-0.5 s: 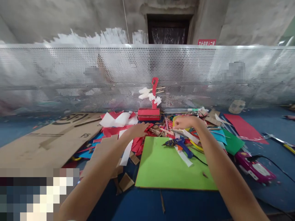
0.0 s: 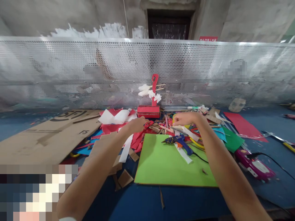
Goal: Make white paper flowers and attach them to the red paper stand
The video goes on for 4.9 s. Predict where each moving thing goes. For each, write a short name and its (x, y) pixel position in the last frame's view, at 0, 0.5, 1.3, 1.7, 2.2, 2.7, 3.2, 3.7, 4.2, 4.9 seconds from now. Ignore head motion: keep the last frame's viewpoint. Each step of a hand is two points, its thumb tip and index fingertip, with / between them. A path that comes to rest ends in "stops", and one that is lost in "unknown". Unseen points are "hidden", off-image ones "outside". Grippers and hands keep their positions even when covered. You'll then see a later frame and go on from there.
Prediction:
long white paper strip: (185, 130) (185, 130) (184, 127) (168, 128) (162, 123) (161, 123) (161, 125) (162, 126) stops
left hand: (143, 127)/(149, 122) (142, 129)/(148, 125) (146, 127)/(149, 124) (159, 126)/(164, 115) (157, 122)/(156, 123) (161, 125)/(161, 125) (160, 124)/(157, 128) (160, 128)/(158, 129) stops
right hand: (175, 126)/(179, 125) (182, 127)/(182, 125) (186, 127)/(187, 125) (169, 129)/(171, 129) (165, 125)/(167, 125) (162, 123)/(163, 124) (160, 122)/(166, 125) (161, 127)/(163, 128) stops

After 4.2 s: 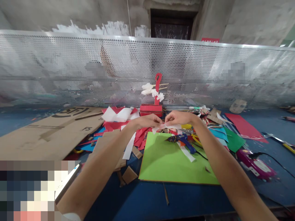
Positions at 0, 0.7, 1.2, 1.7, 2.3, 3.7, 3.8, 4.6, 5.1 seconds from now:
long white paper strip: (166, 126) (166, 127) (165, 121) (164, 118) (160, 120) (165, 113) (165, 113) (158, 116) (159, 116)
left hand: (164, 127)/(161, 130) (164, 127)/(162, 129) (162, 122)/(164, 121) (162, 120)/(159, 122) (161, 120)/(159, 122) (164, 120)/(167, 116) (164, 120)/(167, 117) (161, 112)/(160, 110) (162, 112)/(160, 110)
right hand: (167, 126)/(167, 127) (166, 126)/(167, 127) (165, 126)/(162, 120) (168, 119)/(159, 115) (161, 118)/(160, 119) (165, 111)/(167, 111) (165, 112)/(167, 111) (161, 117)/(159, 109) (161, 117)/(160, 111)

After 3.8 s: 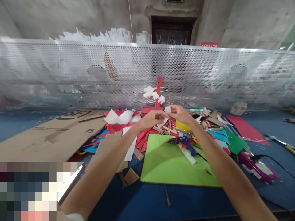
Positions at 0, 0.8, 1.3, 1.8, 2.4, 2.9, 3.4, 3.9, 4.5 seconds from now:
long white paper strip: (166, 115) (160, 118) (161, 118) (161, 118) (163, 118) (163, 121) (163, 121) (161, 119) (161, 117)
left hand: (165, 122)/(168, 119) (162, 114)/(161, 112) (163, 115)/(161, 112) (161, 114)/(162, 113) (158, 115)/(160, 115) (158, 119)/(161, 119) (161, 119)/(160, 121) (161, 119)/(160, 121) (162, 118)/(161, 119)
right hand: (166, 114)/(168, 114) (163, 120)/(160, 111) (162, 120)/(161, 113) (162, 119)/(162, 115) (165, 117)/(164, 117) (164, 120)/(164, 119) (165, 120)/(164, 118) (162, 120)/(161, 120) (162, 116)/(161, 117)

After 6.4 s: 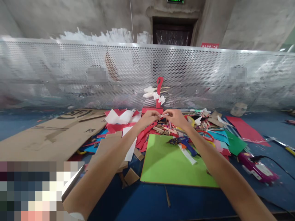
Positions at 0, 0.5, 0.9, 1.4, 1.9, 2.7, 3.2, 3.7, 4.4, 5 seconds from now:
long white paper strip: (162, 117) (162, 117) (162, 117) (162, 118) (162, 117) (162, 115) (163, 116) (161, 119) (160, 123) (158, 138)
left hand: (162, 116)/(161, 118) (162, 118)/(160, 119) (162, 117)/(161, 119) (162, 118)/(161, 119) (161, 117)/(160, 119) (161, 117)/(160, 118) (161, 118)/(160, 119) (159, 119)/(159, 120) (158, 124)/(159, 125) (155, 136)/(156, 136)
right hand: (162, 116)/(162, 116) (164, 116)/(166, 123) (163, 117)/(161, 117) (164, 117)/(164, 121) (165, 115)/(164, 116) (166, 114)/(166, 115) (164, 114)/(168, 120) (164, 119)/(162, 120) (164, 124)/(160, 124) (164, 134)/(162, 135)

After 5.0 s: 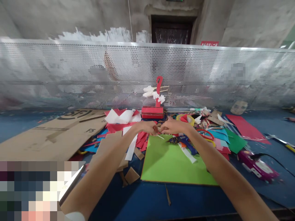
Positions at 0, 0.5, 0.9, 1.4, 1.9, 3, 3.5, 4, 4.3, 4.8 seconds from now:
short white paper strip: (188, 153) (188, 153) (188, 153) (188, 153) (188, 153) (188, 153) (186, 151) (175, 152) (157, 133) (158, 125)
left hand: (155, 136)/(156, 135) (158, 133)/(159, 133) (160, 136)/(160, 134) (161, 136)/(161, 134) (156, 129)/(157, 129) (161, 126)/(160, 127) (174, 161)/(185, 150) (171, 150)/(168, 152) (159, 130)/(157, 131) (156, 124)/(159, 123)
right hand: (164, 133)/(162, 134) (165, 131)/(163, 134) (166, 132)/(163, 135) (167, 133)/(163, 136) (167, 134)/(164, 137) (179, 143)/(173, 137) (179, 139)/(174, 132) (180, 140)/(175, 132) (178, 142)/(174, 136) (173, 142)/(167, 136)

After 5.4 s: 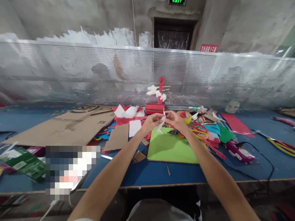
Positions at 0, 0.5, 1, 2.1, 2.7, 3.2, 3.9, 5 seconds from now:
left hand: (163, 121)/(164, 117) (164, 121)/(163, 117) (163, 121)/(162, 117) (165, 123)/(163, 125) stops
right hand: (165, 120)/(163, 112) (162, 122)/(164, 116) (164, 122)/(165, 116) (166, 120)/(167, 113) (165, 121)/(166, 115) (165, 122)/(168, 118) (164, 121)/(164, 122) (163, 123)/(164, 122)

